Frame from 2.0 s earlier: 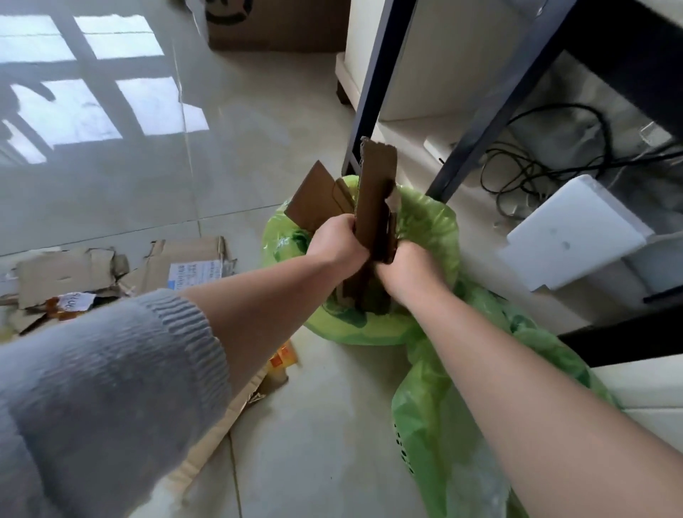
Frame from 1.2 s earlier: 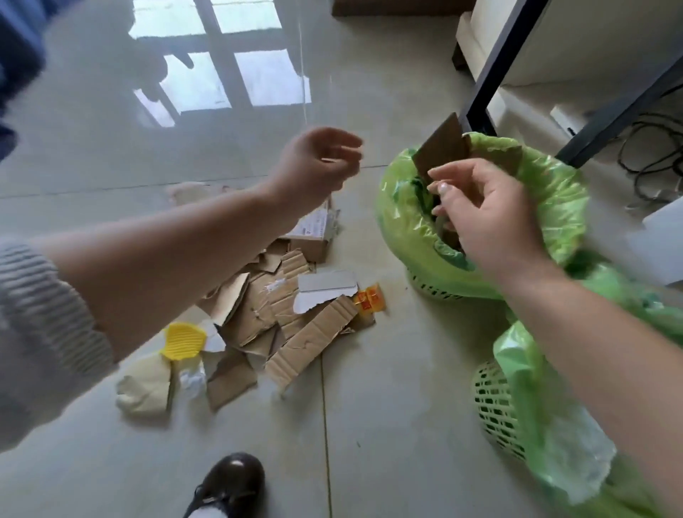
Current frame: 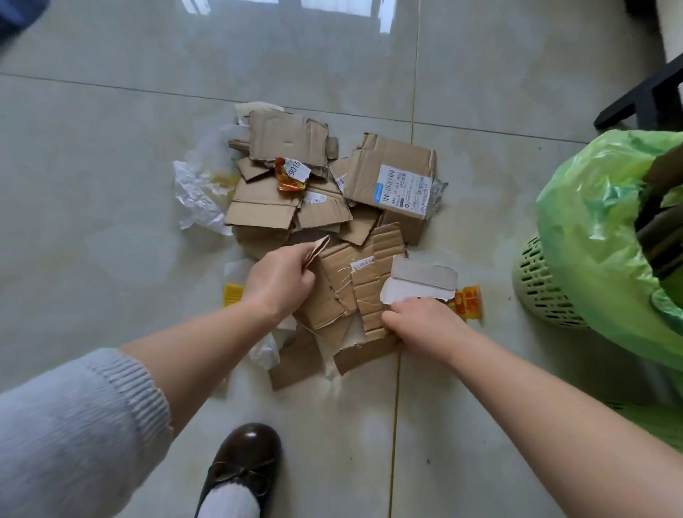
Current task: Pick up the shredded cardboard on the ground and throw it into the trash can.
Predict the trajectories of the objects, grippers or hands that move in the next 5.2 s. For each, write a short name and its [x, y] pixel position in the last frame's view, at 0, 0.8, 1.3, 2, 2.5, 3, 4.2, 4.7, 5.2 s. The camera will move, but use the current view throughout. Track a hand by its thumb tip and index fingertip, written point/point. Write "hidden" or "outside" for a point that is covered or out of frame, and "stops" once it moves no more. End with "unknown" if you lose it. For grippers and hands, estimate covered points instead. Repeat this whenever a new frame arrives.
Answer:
cardboard rectangle with crumpled brown paper: [312, 254] [260, 210] [250, 204] [248, 220] [332, 253] [341, 283] [305, 291] [305, 145] outside
stack of creased cardboard with small sticker: [361, 290] [351, 283] [358, 263] [416, 241] [393, 314] [395, 323] [407, 290] [460, 198] outside
left hand: [307, 262]/[317, 236] [248, 193]/[248, 203] [244, 205]/[231, 203] [234, 239]/[242, 219] [321, 271]/[318, 258] [320, 286]/[308, 276] [289, 298]/[287, 285] [307, 167]/[306, 135] outside
right hand: [396, 328]/[388, 322] [350, 291]/[332, 274] [329, 250]/[316, 223] [425, 207]/[424, 203] [383, 293]/[398, 296] [392, 289]/[403, 285] [414, 267]/[416, 263] [497, 171]/[522, 152] outside

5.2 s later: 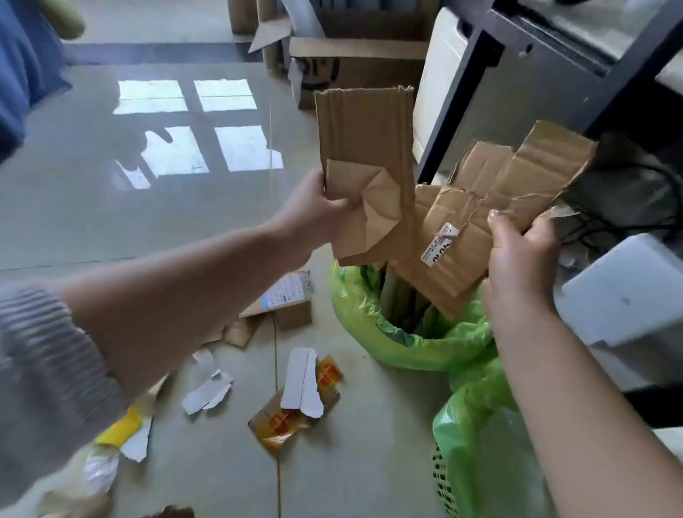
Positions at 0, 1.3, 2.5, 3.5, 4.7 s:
cardboard rectangle with crumpled brown paper: [366, 179] [386, 255] [386, 255] hidden hidden
stack of creased cardboard with small sticker: [480, 219] [410, 301] [410, 301] hidden hidden
cardboard piece with orange printed tape: [288, 411] [288, 411] [270, 413] [143, 358] [95, 350]
white card scraps: [302, 381] [302, 381] [283, 385] [210, 386] [174, 437]
left hand: [364, 199]/[363, 181] [354, 250]/[360, 240] [270, 419]/[263, 361] [142, 362]/[131, 359] [104, 343]/[78, 335]
right hand: [491, 211]/[495, 207] [404, 233]/[412, 227] [291, 381]/[305, 363] [216, 381]/[222, 382] [176, 426]/[178, 428]

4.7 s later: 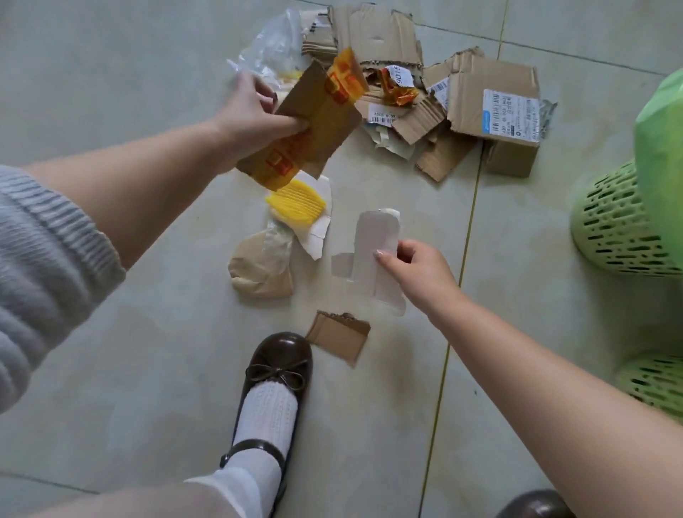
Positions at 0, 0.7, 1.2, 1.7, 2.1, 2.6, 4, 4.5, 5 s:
cardboard piece with orange printed tape: [304, 123] [316, 176] [331, 183] [343, 136] [357, 70] outside outside outside hidden
white card scraps: [376, 260] [341, 336] [362, 278] [355, 252] [442, 164] hidden hidden hidden hidden
left hand: [307, 117]/[276, 95] [330, 167]/[308, 163] [340, 175]/[314, 173] [354, 137]/[345, 139] [355, 73]/[371, 77] outside outside [392, 76]/[390, 79] [340, 25]/[331, 22]
right hand: [377, 249]/[372, 250] [354, 331]/[363, 325] [364, 272]/[370, 266] [357, 253]/[349, 246] [462, 197]/[448, 199] outside outside [567, 92]/[562, 68] [499, 108]/[535, 96]

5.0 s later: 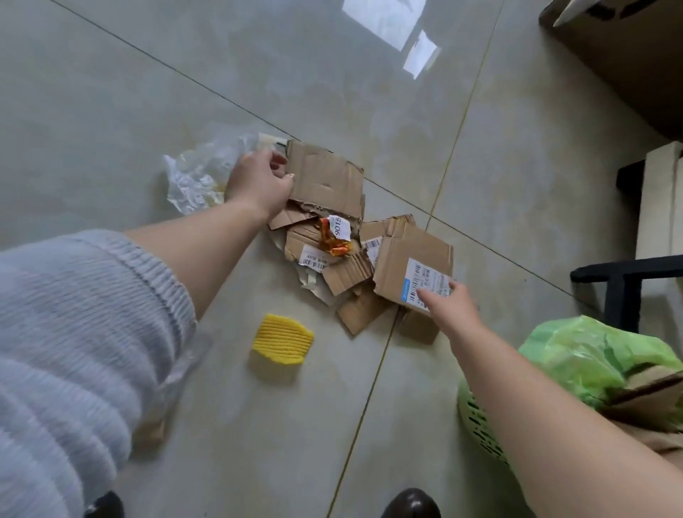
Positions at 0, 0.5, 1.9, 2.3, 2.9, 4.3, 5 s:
square torn cardboard piece: [324, 179] [327, 179] [303, 120] [356, 126] outside outside outside
flattened cardboard with blue and white shipping label: [414, 272] [406, 269] [409, 250] [447, 239] outside outside outside
left hand: [290, 173]/[284, 163] [331, 176]/[291, 141] [284, 127]/[267, 121] [345, 139]/[344, 126] outside/[677, 218] outside outside
right hand: [414, 286]/[445, 277] [395, 273]/[444, 251] [421, 248]/[418, 250] [464, 240]/[460, 239] outside outside outside

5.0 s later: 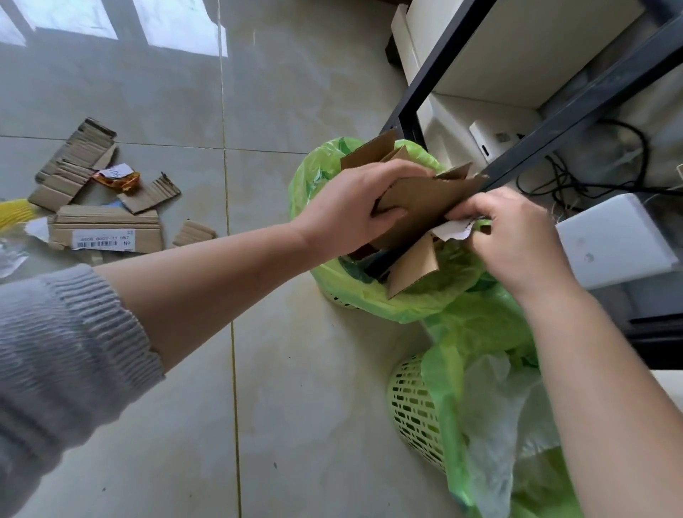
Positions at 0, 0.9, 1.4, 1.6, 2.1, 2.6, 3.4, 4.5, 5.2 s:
square torn cardboard piece: [422, 205] [372, 212] [372, 212] [372, 212] hidden hidden hidden hidden hidden
flattened cardboard with blue and white shipping label: [438, 240] [396, 221] [372, 210] [372, 210] hidden hidden hidden hidden hidden
cardboard piece with barcode label: [105, 231] [105, 231] [105, 231] [105, 231] [119, 246] [48, 193] [39, 138] [25, 196] [186, 59]
small brown cardboard scraps: [193, 234] [193, 234] [193, 234] [193, 234] [188, 257] [148, 204] [156, 187] [123, 214] [299, 135]
left hand: [400, 208]/[423, 165] [173, 112]/[182, 102] [57, 234]/[70, 213] [90, 253]/[100, 219] [105, 266]/[105, 218] [46, 199]/[50, 189] [39, 141]/[32, 133] [19, 200]/[21, 200] [173, 60]/[186, 70]
right hand: [471, 232]/[445, 213] [263, 141]/[251, 124] [164, 245]/[176, 229] [168, 239]/[176, 217] [194, 248]/[172, 237] [152, 212]/[154, 202] [156, 195]/[155, 187] [107, 213]/[104, 203] [275, 123]/[280, 113]

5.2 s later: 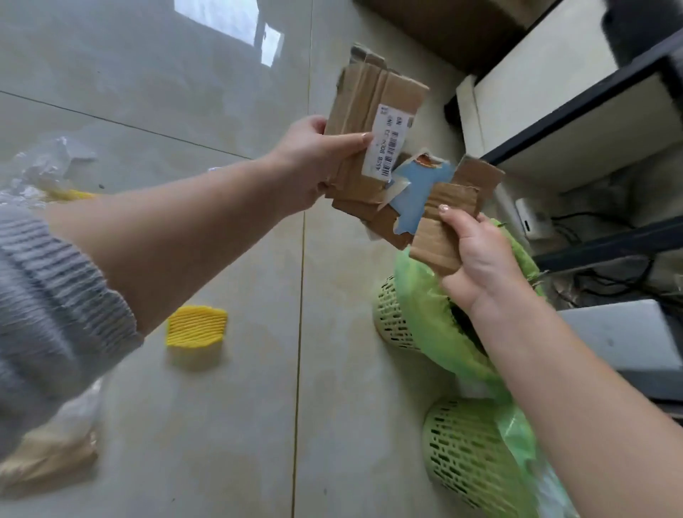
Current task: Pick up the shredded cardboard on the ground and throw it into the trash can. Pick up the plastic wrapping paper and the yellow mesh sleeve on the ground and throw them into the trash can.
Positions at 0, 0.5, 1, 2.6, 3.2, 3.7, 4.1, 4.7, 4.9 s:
cardboard piece with barcode label: [374, 133] [565, 232] [591, 207] hidden hidden hidden hidden hidden hidden
small brown cardboard scraps: [450, 219] [635, 318] [585, 338] hidden hidden hidden hidden hidden hidden
crumpled tan paper: [48, 452] [48, 452] [48, 452] [48, 452] [64, 443] [5, 373] [110, 325] [594, 275] [546, 304]
crumpled orange tape with white label: [219, 182] [219, 182] [219, 182] [219, 182] [219, 182] [207, 218] [255, 245] [647, 310] [560, 319]
left hand: [371, 137]/[358, 136] [534, 240]/[542, 210] [548, 215]/[569, 177] [137, 262]/[156, 249] [51, 509]/[81, 409] outside/[6, 371] [104, 325]/[118, 312] [583, 250]/[616, 255] [545, 289]/[560, 274]
right hand: [436, 207]/[448, 203] [607, 300]/[614, 285] [565, 337]/[569, 331] [353, 267]/[349, 257] [222, 221]/[215, 193] [213, 224]/[222, 215] [253, 250]/[252, 237] [625, 322]/[642, 312] [563, 325]/[554, 313]

